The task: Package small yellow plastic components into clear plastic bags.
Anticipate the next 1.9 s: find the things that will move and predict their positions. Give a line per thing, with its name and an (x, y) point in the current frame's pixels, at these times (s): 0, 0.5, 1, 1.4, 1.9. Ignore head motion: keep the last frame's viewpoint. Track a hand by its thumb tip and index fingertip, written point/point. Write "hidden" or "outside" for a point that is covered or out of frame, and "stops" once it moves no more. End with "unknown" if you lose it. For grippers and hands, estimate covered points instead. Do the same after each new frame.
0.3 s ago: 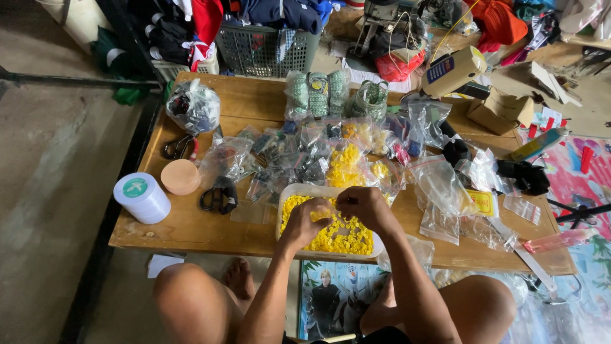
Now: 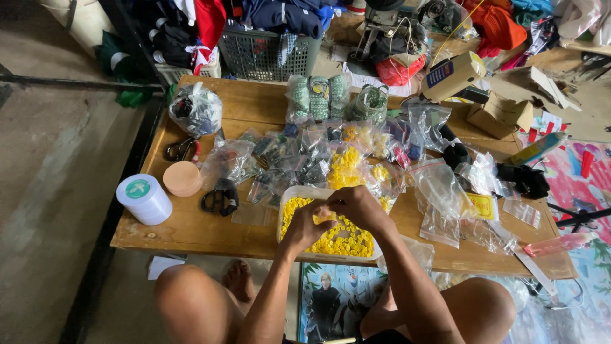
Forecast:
small clear plastic bag: (324, 214) (324, 214) (320, 214) (310, 206) (298, 203)
left hand: (333, 223)/(333, 207) (333, 222)/(334, 206) (335, 217)/(333, 201) (323, 208)/(316, 193) (314, 203)/(306, 189)
right hand: (329, 207)/(326, 204) (331, 209)/(328, 206) (327, 215)/(326, 213) (340, 225)/(341, 216) (297, 242)/(304, 234)

